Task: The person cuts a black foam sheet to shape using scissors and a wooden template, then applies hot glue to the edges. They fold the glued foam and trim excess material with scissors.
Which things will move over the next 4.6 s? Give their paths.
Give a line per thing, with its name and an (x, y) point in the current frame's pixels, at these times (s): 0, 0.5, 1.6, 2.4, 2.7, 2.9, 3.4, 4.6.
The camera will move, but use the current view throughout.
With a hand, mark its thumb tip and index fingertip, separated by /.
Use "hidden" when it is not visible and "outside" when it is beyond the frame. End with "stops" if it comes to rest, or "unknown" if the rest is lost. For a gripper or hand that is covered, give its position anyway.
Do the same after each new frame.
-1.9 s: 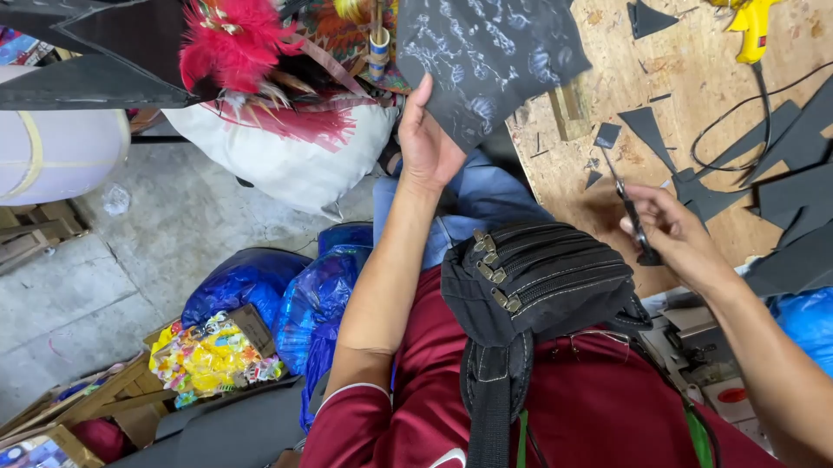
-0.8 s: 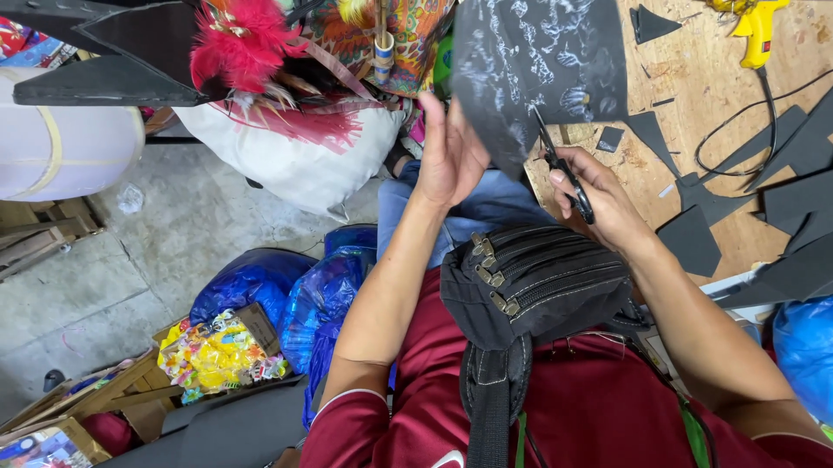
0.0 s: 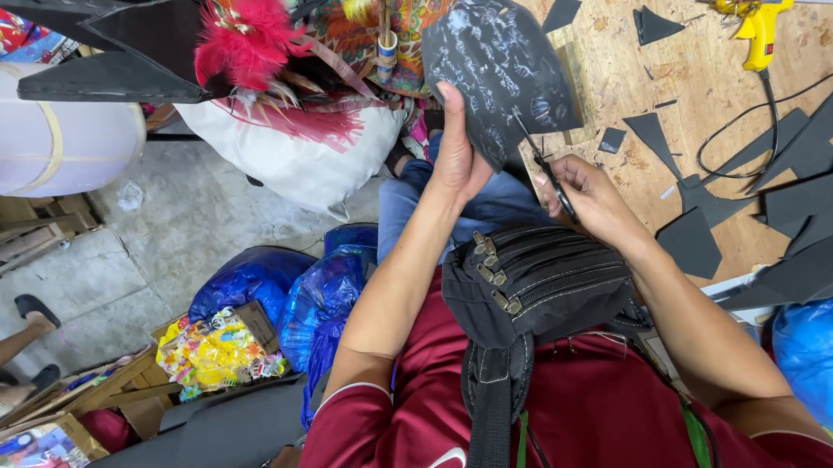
black foam sheet: (501, 75) (499, 76) (473, 105) (526, 67) (532, 68) (499, 76) (497, 93) (507, 130)
black-handled scissors: (543, 165) (535, 165) (586, 205) stops
wooden template block: (534, 159) (534, 159) (567, 73) (488, 93) (495, 87) (513, 86) hidden (477, 78)
left hand: (443, 87)/(504, 62) (449, 83)/(513, 68) (412, 122)/(471, 98) (439, 118)/(501, 82) (471, 105)/(454, 64) (492, 110)/(464, 60) (510, 101)/(484, 71) (486, 124)/(453, 59)
right hand: (539, 178)/(549, 189) (538, 174)/(549, 192) (569, 100)/(588, 101) (488, 142)/(522, 124) (496, 136)/(518, 124) (513, 131)/(533, 124) (524, 120)/(540, 114) (554, 133)/(539, 109)

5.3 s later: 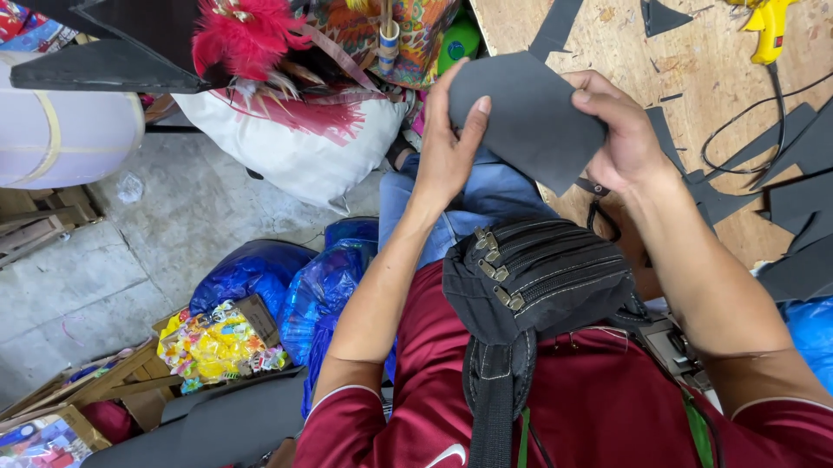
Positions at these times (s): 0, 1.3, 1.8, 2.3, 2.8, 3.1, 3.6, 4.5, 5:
black foam sheet: (527, 117) (553, 98) (549, 101) (525, 108) (510, 113) (541, 112) (538, 115) (532, 119) (547, 124)
wooden template block: hidden (517, 44) (509, 48) (483, 78) (461, 105) (449, 119) (456, 116) (485, 93) (498, 82)
left hand: (482, 103)/(463, 62) (497, 120)/(461, 71) (490, 120)/(458, 78) (460, 128)/(428, 96) (442, 128)/(408, 97) (483, 136)/(430, 93) (496, 132)/(450, 91) (481, 112)/(476, 84) (484, 115)/(477, 76)
right hand: (579, 96)/(559, 91) (599, 86)/(613, 67) (599, 88)/(603, 70) (602, 73)/(569, 51) (555, 144)/(552, 75) (588, 140)/(577, 77) (585, 144)/(575, 88) (565, 139)/(592, 85) (593, 140)/(620, 88)

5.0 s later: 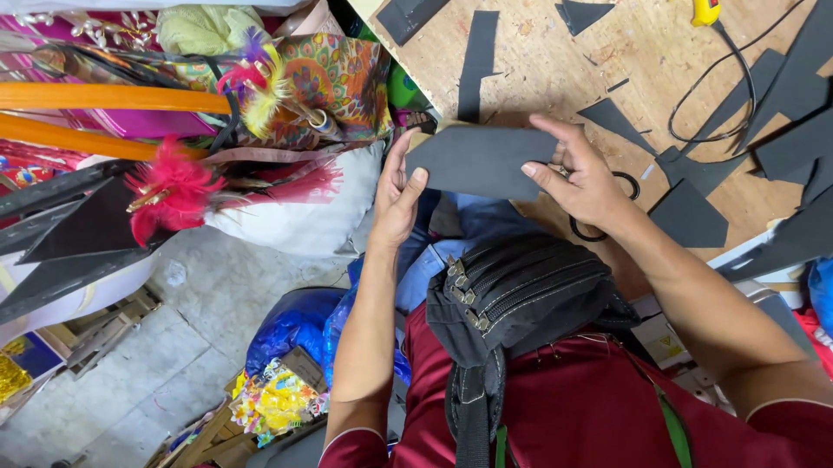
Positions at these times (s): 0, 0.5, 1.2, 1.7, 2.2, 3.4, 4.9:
black foam sheet: (482, 161) (504, 126) (516, 112) (516, 113) (516, 110) (551, 115) (661, 195)
wooden template block: (423, 137) hidden hidden hidden hidden (479, 104) hidden
yellow hot glue gun: (705, 10) (705, 10) (705, 10) (705, 10) (705, 10) (705, 10) (638, 74)
left hand: (421, 168)/(407, 131) (454, 137)/(453, 127) (479, 125)/(451, 105) (477, 133)/(451, 113) (475, 128)/(448, 110) (458, 121)/(452, 105) (588, 74)/(561, 71)
right hand: (529, 166)/(535, 115) (543, 133)/(560, 101) (551, 116)/(569, 94) (550, 117)/(567, 92) (550, 119)/(570, 105) (597, 95)/(623, 88) (633, 82)/(655, 82)

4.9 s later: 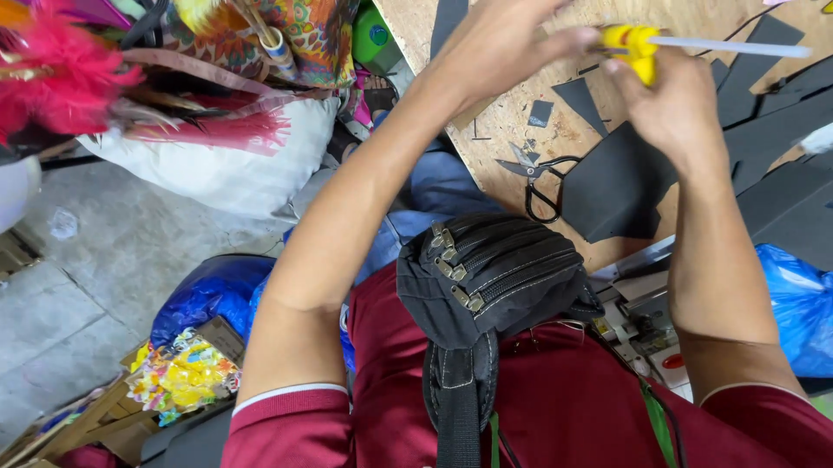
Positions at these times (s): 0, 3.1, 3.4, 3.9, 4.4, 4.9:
yellow hot glue gun: (633, 45) (608, 53) (605, 55) (591, 63) (573, 75) (554, 88)
right hand: (616, 62)/(633, 67) (581, 52)/(604, 68) (574, 54)/(600, 72) (562, 65)/(586, 76) (550, 78)/(573, 91) (532, 93)/(561, 108)

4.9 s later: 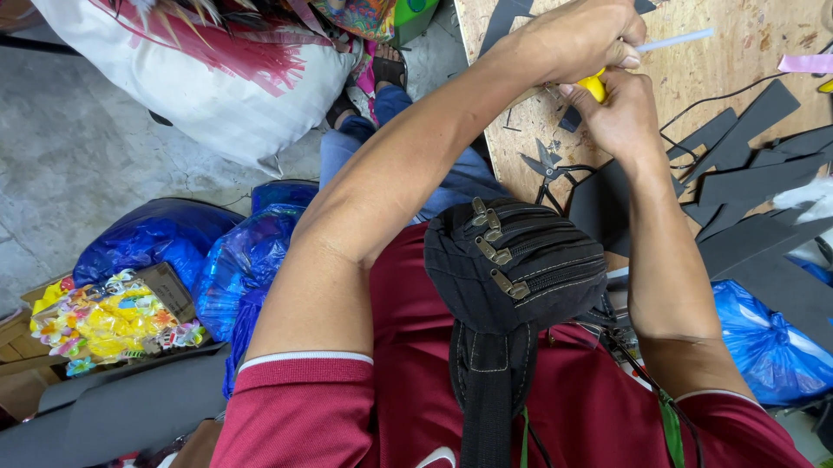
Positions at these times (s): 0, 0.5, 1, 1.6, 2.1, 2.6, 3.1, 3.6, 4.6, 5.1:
yellow hot glue gun: (591, 86) (567, 92) (558, 97) (563, 110) (563, 114) (562, 113) (580, 111) (601, 104) (647, 88) (666, 83)
left hand: (634, 61)/(609, 69) (607, 67)/(589, 77) (596, 74)/(587, 78) (594, 92)/(573, 96) (624, 98)/(602, 94) (611, 101)/(584, 103) (624, 103)/(595, 102) (641, 95)/(628, 100) (678, 76)/(660, 73) (686, 79)/(671, 75)
right hand: (565, 88)/(590, 109) (544, 96)/(569, 118) (536, 104)/(556, 123) (540, 115)/(568, 141) (543, 115)/(560, 128) (544, 116)/(569, 133) (560, 111)/(580, 129) (578, 102)/(609, 131) (621, 83)/(653, 116) (638, 74)/(672, 109)

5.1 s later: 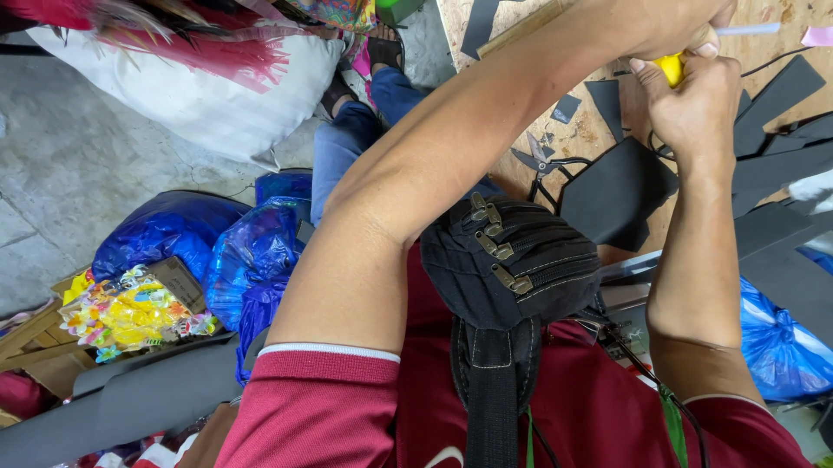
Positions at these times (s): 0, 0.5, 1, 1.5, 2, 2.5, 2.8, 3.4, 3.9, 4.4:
yellow hot glue gun: (668, 66) (660, 69) (619, 86) (668, 60) (665, 58) (641, 69) (620, 81) (571, 100) (550, 111) (598, 92)
left hand: (691, 61)/(674, 57) (680, 65)/(667, 60) (624, 49)/(630, 54) (735, 51)/(703, 49) (723, 46)/(699, 51) (700, 54)/(679, 57) (671, 65)/(635, 61) (617, 85)/(585, 85) (585, 100)/(574, 99) (629, 83)/(605, 86)
right hand: (637, 57)/(674, 96) (629, 60)/(670, 101) (594, 82)/(623, 115) (634, 38)/(664, 58) (633, 39)/(666, 74) (608, 56)/(635, 84) (590, 77)/(609, 87) (545, 99)/(559, 112) (530, 111)/(538, 118) (578, 97)/(589, 103)

